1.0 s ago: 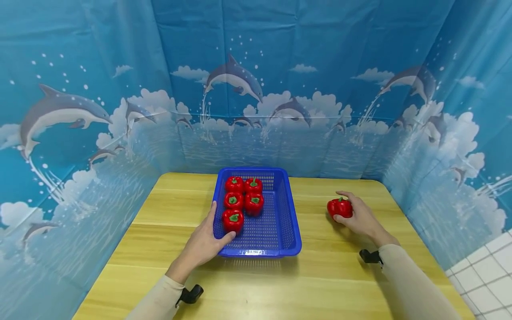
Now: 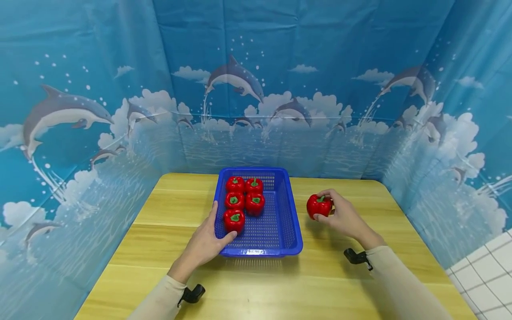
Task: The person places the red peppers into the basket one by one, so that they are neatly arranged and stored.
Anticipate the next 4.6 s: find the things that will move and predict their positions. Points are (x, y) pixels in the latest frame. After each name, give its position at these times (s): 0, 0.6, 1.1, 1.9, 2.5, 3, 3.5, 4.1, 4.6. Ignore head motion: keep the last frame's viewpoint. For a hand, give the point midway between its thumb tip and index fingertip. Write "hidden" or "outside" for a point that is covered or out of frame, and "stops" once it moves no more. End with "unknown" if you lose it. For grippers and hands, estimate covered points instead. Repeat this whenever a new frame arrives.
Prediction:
red bell pepper: (319, 206) (308, 197) (293, 196) (271, 204) (259, 212) (257, 215) stops
right hand: (324, 206) (314, 198) (298, 198) (276, 208) (268, 216) (266, 218) (266, 221) (267, 218) (276, 215)

